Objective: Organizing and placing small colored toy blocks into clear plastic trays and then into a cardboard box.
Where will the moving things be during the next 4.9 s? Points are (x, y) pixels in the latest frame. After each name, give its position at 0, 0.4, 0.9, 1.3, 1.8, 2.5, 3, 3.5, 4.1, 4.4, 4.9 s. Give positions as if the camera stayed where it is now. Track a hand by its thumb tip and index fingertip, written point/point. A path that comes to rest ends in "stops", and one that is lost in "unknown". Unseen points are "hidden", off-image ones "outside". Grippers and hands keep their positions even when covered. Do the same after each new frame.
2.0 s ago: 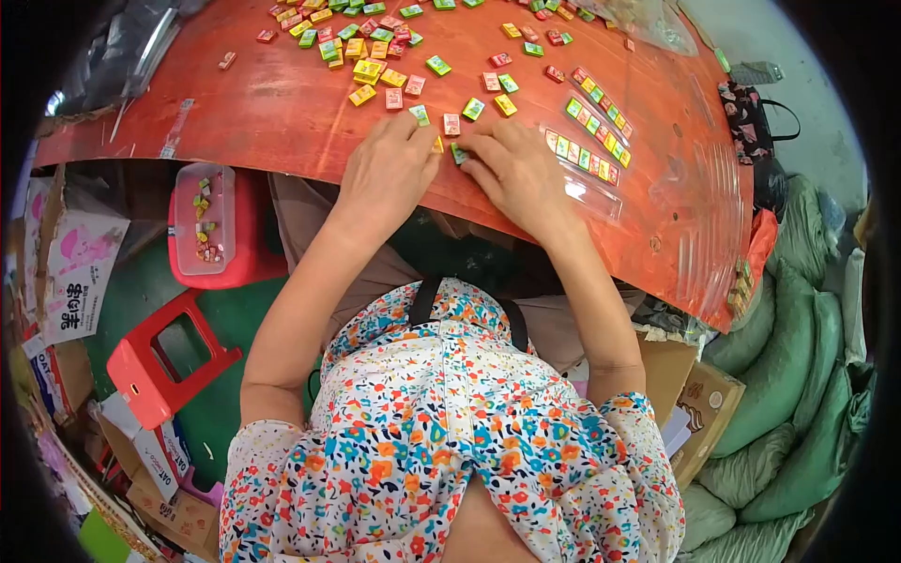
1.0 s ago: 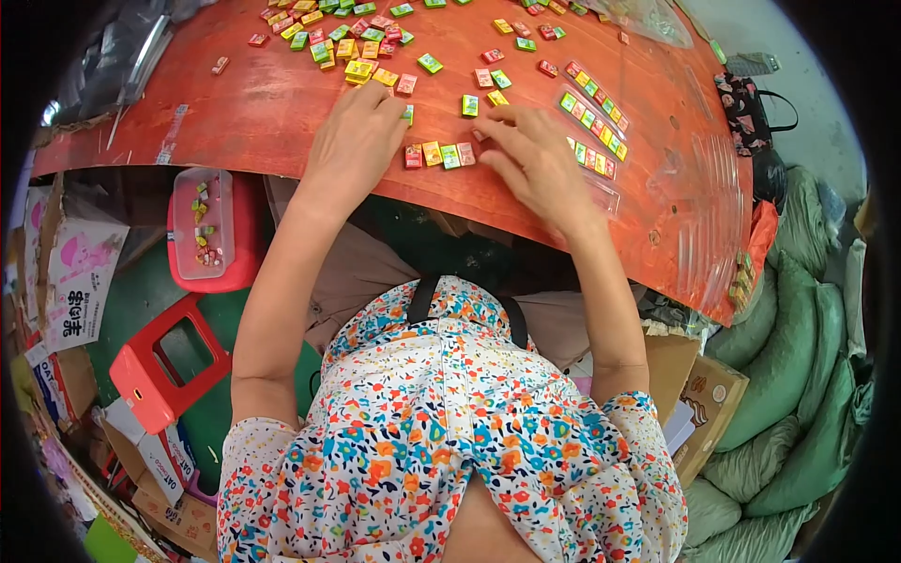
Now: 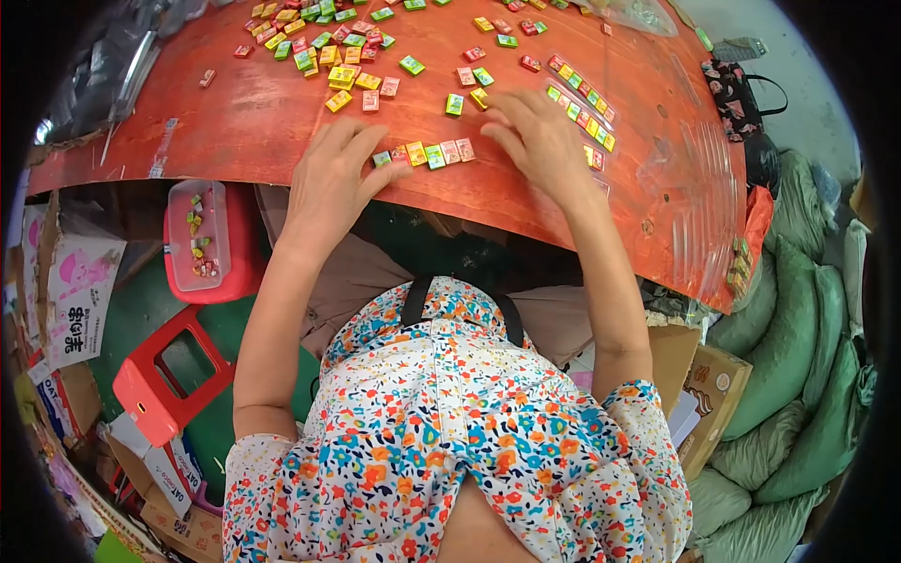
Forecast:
clear plastic tray: (575, 179) (575, 179) (575, 179) (575, 179) (575, 179) (575, 179) (575, 179) (575, 179) (569, 174) (560, 165) (599, 181)
green toy block: (435, 156) (435, 156) (432, 156) (434, 162) (566, 177) (563, 174) (563, 174) (563, 174) (568, 176) hidden hidden
yellow toy block: (417, 153) (415, 153) (414, 152) (411, 159) (551, 169) (552, 169) (552, 169) (552, 169) (557, 170) hidden hidden
red toy block: (398, 153) (398, 155) (398, 157) (399, 161) (545, 165) (545, 164) (545, 164) (545, 164) hidden hidden hidden
pink toy block: (450, 152) (450, 152) (447, 151) (448, 159) (578, 181) hidden hidden (577, 179) hidden hidden hidden
pink toy block: (465, 149) (465, 149) (463, 149) hidden hidden hidden hidden (588, 186) hidden hidden hidden
green toy block: (381, 159) (382, 161) (382, 163) (381, 168) hidden hidden hidden (529, 154) hidden hidden hidden
green toy block: (455, 104) (449, 107) (366, 167) hidden hidden hidden hidden (494, 132) (476, 124) (476, 124) hidden
yellow toy block: (479, 99) (479, 118) (478, 144) hidden hidden hidden hidden (603, 190) hidden hidden hidden
left hand: (394, 162)/(378, 140) (444, 113)/(440, 98) (377, 186)/(366, 155) (396, 176)/(388, 148) (536, 173)/(534, 153) (511, 183)/(529, 155) (524, 174)/(530, 161) (480, 140)/(481, 127) (516, 183)/(530, 153) (516, 206)/(534, 161) (428, 152)/(428, 138)
right hand: (490, 124)/(487, 95) (485, 122)/(476, 101) (475, 160)/(467, 124) (450, 164)/(449, 144) (577, 190)/(583, 166) (565, 197)/(575, 163) (552, 196)/(563, 159) (594, 196)/(606, 165) (582, 209)/(595, 181) (571, 210)/(585, 175) (492, 92)/(488, 65)

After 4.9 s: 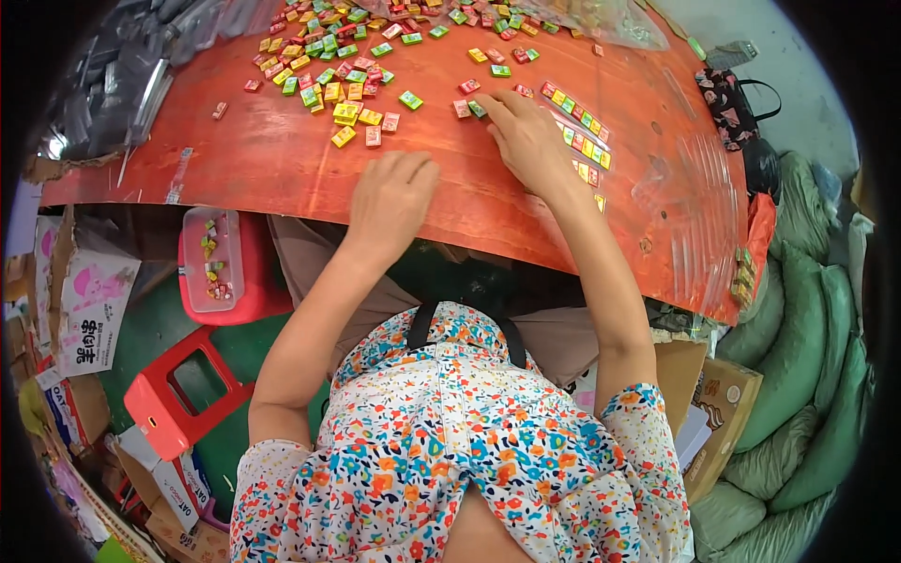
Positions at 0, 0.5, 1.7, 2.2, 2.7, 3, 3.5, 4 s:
green toy block: (477, 107) (467, 149) (460, 158) (460, 166) (457, 167) (457, 167) (456, 165) hidden
pink toy block: (462, 108) hidden (444, 157) (443, 168) (443, 168) (443, 168) hidden hidden
red toy block: (469, 86) (469, 86) hidden (477, 165) (473, 165) (473, 165) (471, 164) hidden
red toy block: (522, 91) (522, 91) (522, 91) (522, 91) (518, 93) (490, 140) (483, 159) hidden
left hand: (429, 184)/(429, 170) (453, 153)/(445, 133) (442, 176)/(439, 142) (402, 193)/(399, 161) (395, 185)/(390, 162) (403, 178)/(396, 140) (445, 188)/(436, 160) (380, 191)/(371, 169)
right hand: (489, 122)/(484, 96) (472, 156)/(471, 139) (467, 170)/(460, 142) (469, 179)/(460, 146) (517, 95)/(519, 86) (492, 148)/(491, 130) (485, 169)/(483, 147) (420, 176)/(416, 151)

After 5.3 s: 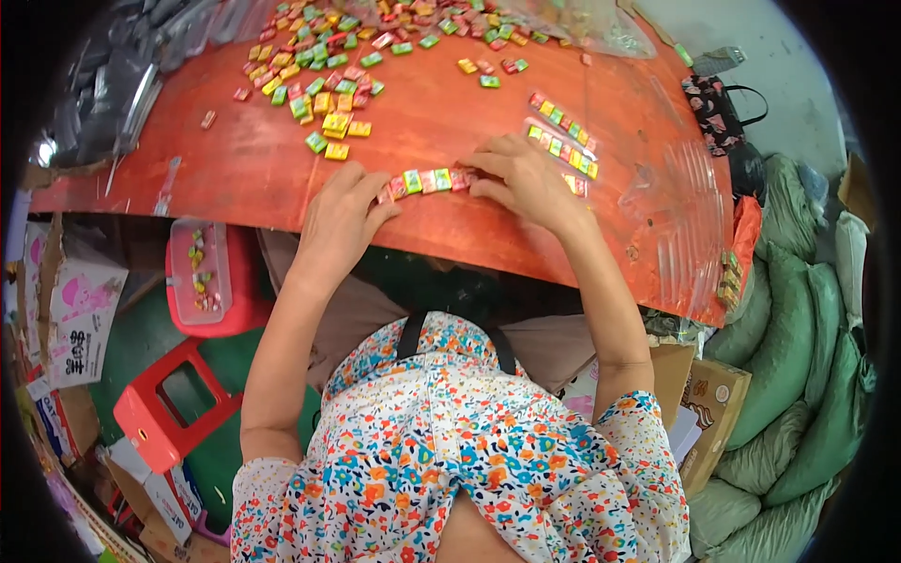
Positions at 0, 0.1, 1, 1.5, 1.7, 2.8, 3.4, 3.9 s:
clear tray of colored blocks: (563, 121) (563, 121) (563, 121) (563, 121) (563, 121) (563, 121) (562, 115) (551, 141)
green toy block: (442, 179) (444, 177) (444, 177) (441, 182) (472, 189) (418, 188) hidden hidden
pink toy block: (428, 180) (429, 179) (429, 179) (428, 182) (459, 189) (405, 188) hidden hidden
green toy block: (490, 82) (490, 82) (493, 136) (480, 127) stops
left hand: (393, 208)/(383, 178) (394, 209)/(382, 168) (405, 205)/(393, 158) (413, 197)/(406, 169) (439, 200)/(433, 176) (388, 190)/(383, 154) (531, 90)/(515, 79) (526, 118)/(507, 93)
right hand: (473, 182)/(467, 155) (474, 164)/(471, 135) (497, 149)/(486, 125) (452, 192)/(444, 165) (480, 197)/(475, 175) (461, 189)/(465, 168) (596, 126)/(602, 123) (586, 152)/(597, 147)

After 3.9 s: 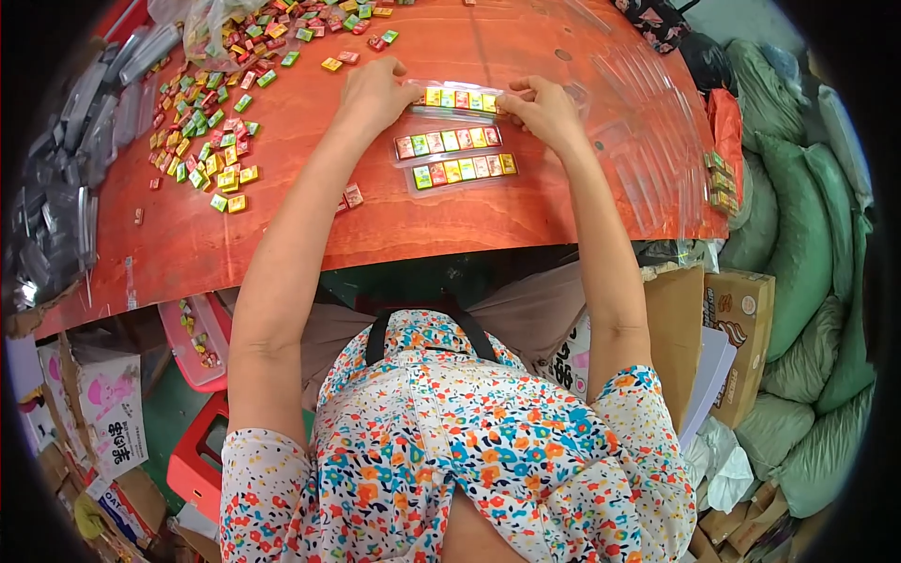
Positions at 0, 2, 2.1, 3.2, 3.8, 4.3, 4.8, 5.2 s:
clear tray of colored blocks: (458, 99) (615, 288) (621, 297) (540, 353) hidden hidden hidden hidden
clear tray of colored blocks: (458, 113) (636, 308) (640, 315) hidden hidden hidden hidden hidden
clear tray of colored blocks: (448, 141) (638, 315) (646, 323) hidden hidden hidden hidden hidden
clear plastic tray: (462, 170) (612, 305) (620, 313) hidden hidden hidden hidden hidden
left hand: (418, 87)/(395, 70) (578, 240)/(580, 212) (579, 238)/(585, 209) (529, 220)/(542, 202) (548, 260)/(560, 239) (278, 226)/(256, 204) (296, 235)/(255, 190) (357, 213)/(336, 162)
right hand: (500, 96)/(514, 85) (627, 300)/(625, 277) (637, 313)/(634, 291) (541, 359)/(541, 354) (583, 353)/(588, 345) (605, 228)/(605, 210) (452, 178)/(454, 150) (553, 119)/(584, 106)

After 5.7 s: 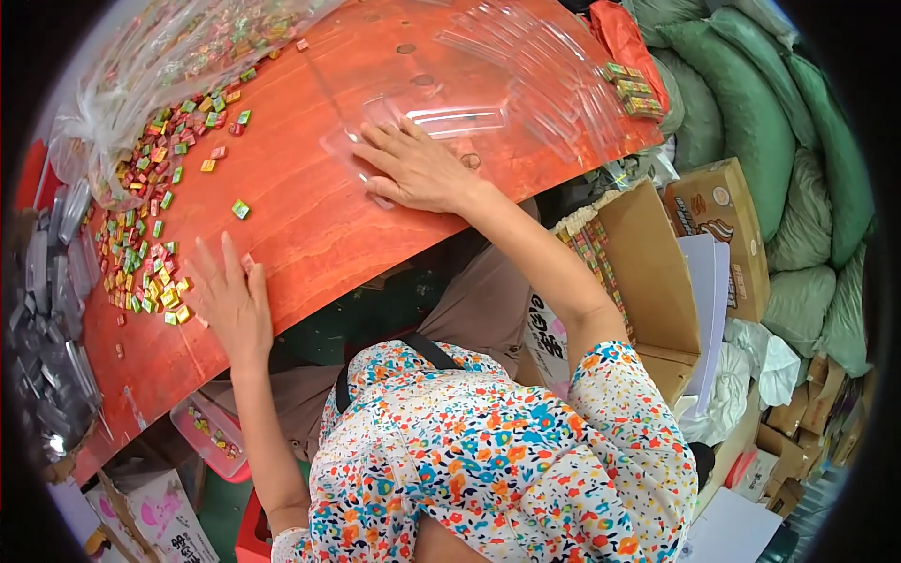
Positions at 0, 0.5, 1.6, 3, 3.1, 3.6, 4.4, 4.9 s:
clear plastic tray: (458, 121) (453, 113) (368, 122) (359, 121) stops
clear plastic tray: hidden hidden (362, 173) (321, 193) stops
clear plastic tray: hidden hidden (379, 225) hidden hidden (342, 233) (344, 234) (331, 243)
green toy block: hidden hidden hidden (267, 271) (302, 252) (366, 221) hidden hidden
pink toy block: hidden hidden hidden (250, 283) (284, 264) (349, 227) hidden hidden
left hand: (256, 263)/(229, 229) (400, 195)/(399, 156) (395, 180)/(347, 148) (259, 290)/(243, 278) (290, 274)/(273, 260) (332, 265)/(311, 226) (382, 291)/(333, 228) (209, 288)/(166, 272)
right hand: (369, 177)/(357, 142) (461, 133)/(457, 124) (386, 125)/(375, 119) (281, 271)/(266, 251) (316, 257)/(300, 235) (394, 225)/(382, 193) (391, 259)/(367, 205) (193, 256)/(172, 230)

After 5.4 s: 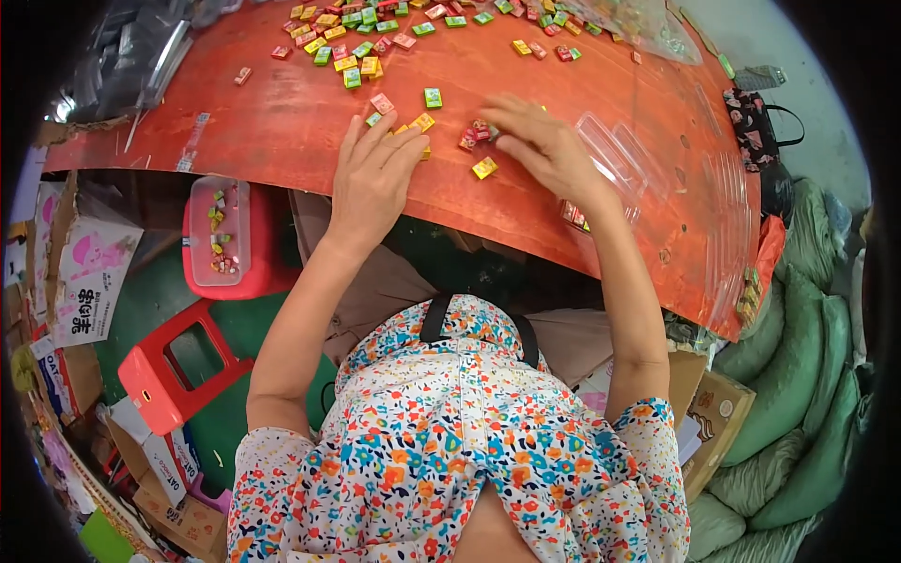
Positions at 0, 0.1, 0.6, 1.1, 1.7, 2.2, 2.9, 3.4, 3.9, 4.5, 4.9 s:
green toy block: (432, 97) (432, 97) (432, 97) (432, 97) (432, 97) (432, 97) (432, 97) (432, 97) (455, 92) (520, 145) (514, 148)
green toy block: hidden (490, 131) (490, 131) (489, 132) (493, 145) stops
green toy block: hidden hidden hidden hidden hidden hidden (547, 119) (504, 148) stops
yellow toy block: (484, 167) (484, 167) (484, 167) (484, 167) (484, 167) (466, 160) (442, 151) stops
yellow toy block: hidden (427, 154) (445, 151) (450, 150) stops
left hand: (414, 158)/(420, 136) (413, 163)/(419, 145) (454, 165)/(435, 142) (461, 151)/(456, 128) (465, 157)/(457, 137) (480, 189)/(480, 170) (456, 164)/(444, 125) (478, 152)/(476, 126) (415, 136)/(415, 115) (433, 169)/(405, 146) (443, 172)/(433, 133)
right hand: (498, 138)/(482, 110) (510, 134)/(500, 106) (506, 136)/(509, 113) (498, 136)/(482, 112) (502, 149)/(498, 123) (520, 123)/(509, 98) (540, 101)/(535, 71) (516, 148)/(506, 122) (468, 98)/(449, 83) (519, 155)/(522, 127) (505, 162)/(498, 128)

